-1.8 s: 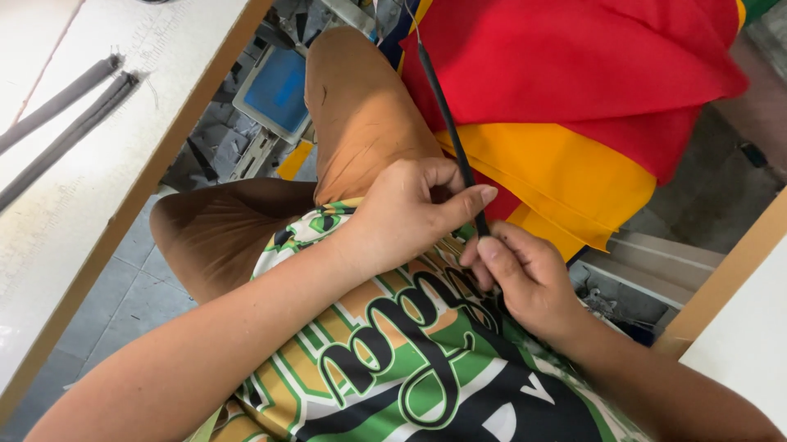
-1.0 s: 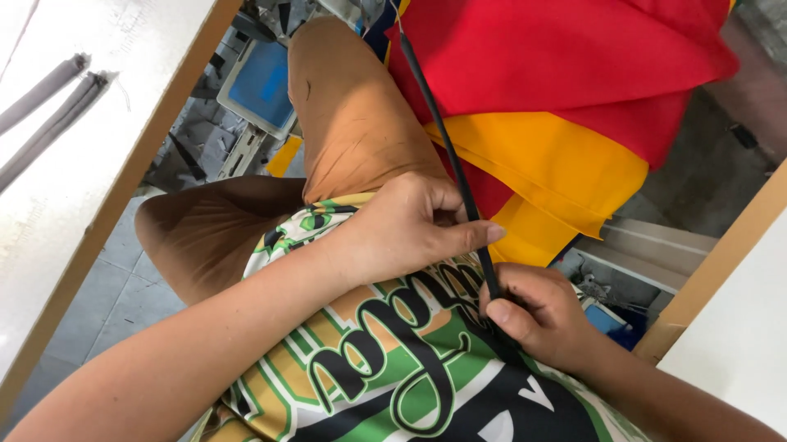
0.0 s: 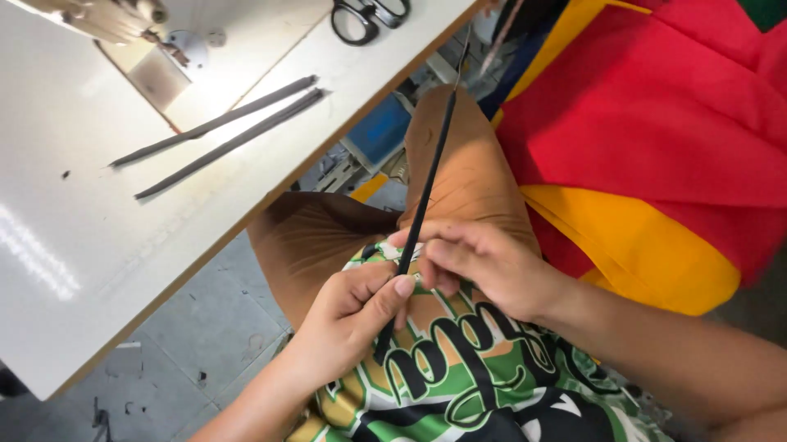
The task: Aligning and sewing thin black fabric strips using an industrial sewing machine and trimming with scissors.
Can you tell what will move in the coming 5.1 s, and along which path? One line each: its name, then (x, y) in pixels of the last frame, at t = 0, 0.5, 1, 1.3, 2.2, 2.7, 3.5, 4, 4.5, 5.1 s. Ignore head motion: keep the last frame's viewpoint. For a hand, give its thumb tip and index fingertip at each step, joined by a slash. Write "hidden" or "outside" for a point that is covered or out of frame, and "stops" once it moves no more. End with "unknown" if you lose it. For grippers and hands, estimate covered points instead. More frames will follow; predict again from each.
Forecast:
thin black fabric strip: (417, 223) (399, 204) (401, 180) (433, 141) (459, 55) (450, 131) (428, 157) (435, 150) (437, 150) (440, 153)
left hand: (409, 279)/(397, 326) (391, 268)/(347, 296) (401, 198)/(407, 187) (428, 140)/(425, 162) outside/(472, 35) (461, 98)/(468, 109) (428, 152)/(424, 169) (429, 156)/(424, 177) (436, 160)/(426, 184) (434, 166)/(426, 187)
right hand: (433, 246)/(403, 242) (411, 162)/(401, 165) (426, 133)/(422, 136) (465, 74)/(444, 88) (458, 95)/(461, 106) (475, 97)/(465, 87) (440, 110)/(444, 116) (441, 118)/(445, 119) (446, 113)/(445, 113) (449, 130)/(456, 130)

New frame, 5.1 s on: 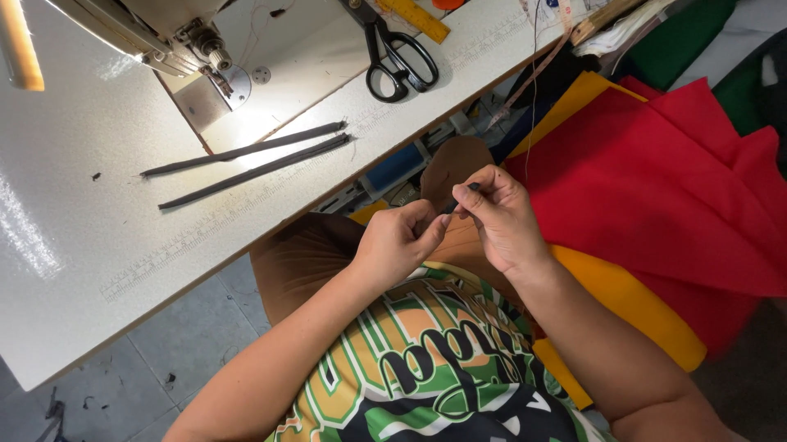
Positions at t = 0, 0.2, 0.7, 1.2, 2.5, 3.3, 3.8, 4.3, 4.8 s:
thin black fabric strip: (448, 209) (447, 208) (454, 211) (451, 212) (442, 206) (427, 206) stops
left hand: (441, 220)/(431, 237) (440, 220)/(431, 236) (443, 225)/(436, 228) (441, 226)/(434, 231) (435, 223)/(428, 228) (417, 213)/(417, 215) (425, 218)/(423, 219) stops
right hand: (458, 189)/(464, 189) (460, 184)/(462, 184) (476, 179)/(476, 177) (473, 179)/(475, 177) (469, 173)/(469, 170) (447, 196)/(442, 183) (447, 205)/(453, 197) (446, 202)/(447, 192) (444, 197)/(448, 189)

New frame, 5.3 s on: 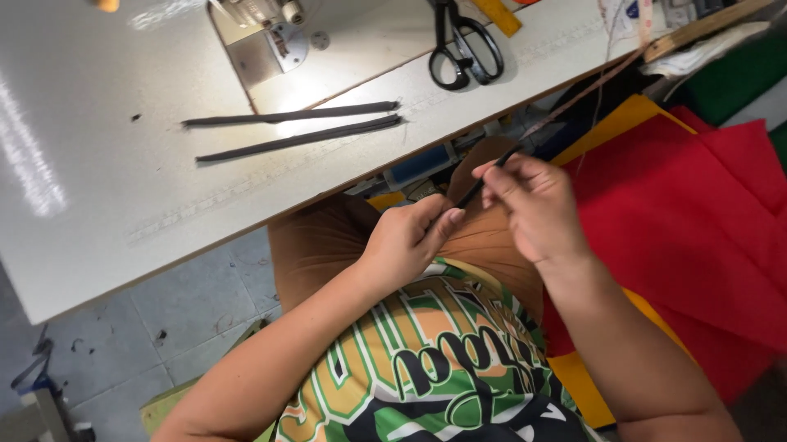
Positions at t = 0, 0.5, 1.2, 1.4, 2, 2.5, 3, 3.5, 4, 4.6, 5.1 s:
thin black fabric strip: (465, 200) (448, 218) (355, 194) (360, 160) (367, 165) (321, 156) (266, 134) (256, 124) (250, 125) (253, 127) (192, 128)
thin black fabric strip: (300, 140) (300, 140) (300, 140) (300, 140) (300, 140) (300, 140) (300, 140) (300, 140) (300, 140) (313, 142) (355, 139)
left hand: (454, 211)/(453, 221) (382, 251)/(380, 245) (368, 217)/(371, 234) (368, 198)/(373, 219) (356, 206)/(365, 205) (339, 221)/(337, 249) (194, 160)/(184, 181) (191, 147)/(172, 147) (177, 145)/(160, 137) (283, 191)/(245, 141) (214, 143)/(198, 110)
right hand: (486, 173)/(488, 173) (499, 181)/(500, 179) (323, 144)/(336, 148) (318, 90)/(329, 87) (325, 98)/(335, 96) (315, 55)/(320, 55) (378, 104)/(383, 105) (355, 105)/(370, 108) (359, 98)/(343, 103) (274, 192)/(261, 126) (348, 178)/(339, 113)

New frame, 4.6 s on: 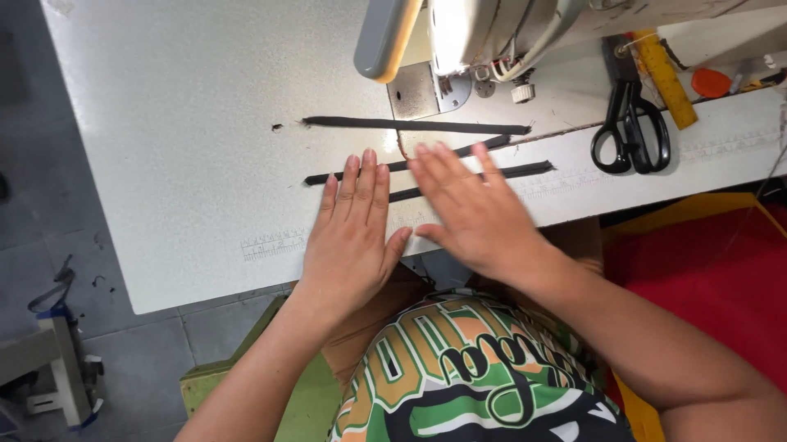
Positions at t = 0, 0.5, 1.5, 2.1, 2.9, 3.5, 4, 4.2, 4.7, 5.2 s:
thin black fabric strip: (403, 165) (342, 154) (214, 90) (221, 93) stops
thin black fabric strip: (416, 125) (416, 125) (288, 106) stops
thin black fabric strip: (449, 185) (489, 190) (478, 179) (449, 191) (450, 189) (453, 190) (452, 181) (451, 182) (453, 183) (453, 176)
left hand: (412, 232)/(381, 169) (363, 175)/(346, 130) (283, 108)/(278, 91) (430, 151)/(446, 120) (429, 143)/(441, 101) (434, 131)/(431, 103) (436, 128)/(431, 93) (419, 98)/(421, 73) (408, 42)/(393, 49) (406, 135)/(401, 138)
right hand: (407, 235)/(407, 163) (481, 234)/(489, 166) (473, 187)/(474, 162) (444, 180)/(449, 166) (438, 185)/(446, 143) (442, 185)/(443, 138) (444, 183)/(446, 140) (442, 183)/(445, 142) (447, 184)/(447, 144) (479, 77)/(481, 69)

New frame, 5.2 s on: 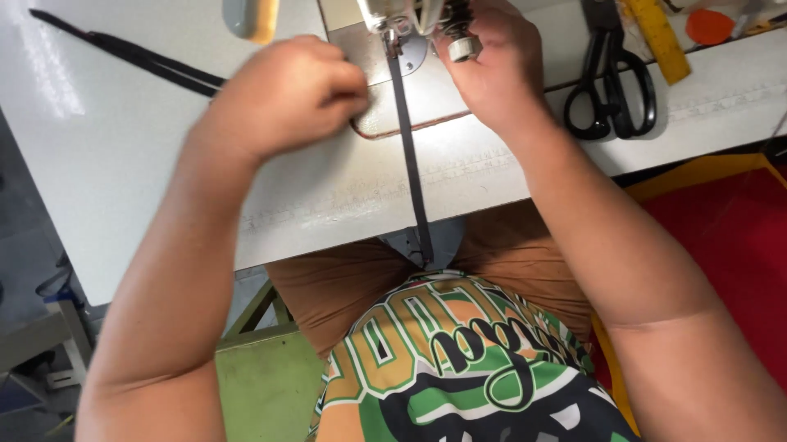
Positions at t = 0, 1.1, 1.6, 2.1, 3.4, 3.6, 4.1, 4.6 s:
thin black fabric strip: (409, 153) (409, 153) (409, 153) (414, 151) (410, 126) (410, 124) (414, 123) (410, 133)
right hand: (435, 30)/(435, 21) (446, 27)/(458, 34) (460, 62)/(476, 17) (390, 158)/(393, 88) (397, 141)/(394, 94) (400, 140)/(398, 96) (408, 144)/(399, 99) (409, 170)/(399, 125)

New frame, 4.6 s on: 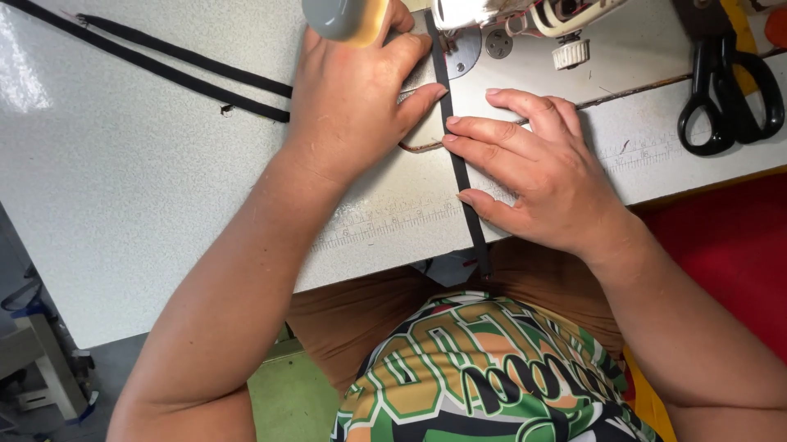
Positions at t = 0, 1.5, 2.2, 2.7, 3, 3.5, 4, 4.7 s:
thin black fabric strip: (454, 145) (452, 118) (440, 73) (442, 68) (441, 70) (443, 70) (441, 69) (438, 61)
left hand: (441, 91)/(418, 50) (440, 91)/(428, 49) (430, 86)/(428, 47) (436, 94)/(428, 56) (435, 85)/(428, 56) (438, 96)/(434, 58) (434, 94)/(432, 53) (434, 89)/(432, 50)
right hand: (459, 190)/(449, 139) (461, 175)/(451, 112) (462, 149)/(439, 95) (451, 149)/(449, 97) (452, 152)/(453, 104) (454, 163)/(450, 98) (450, 164)/(443, 95) (450, 147)/(444, 82)

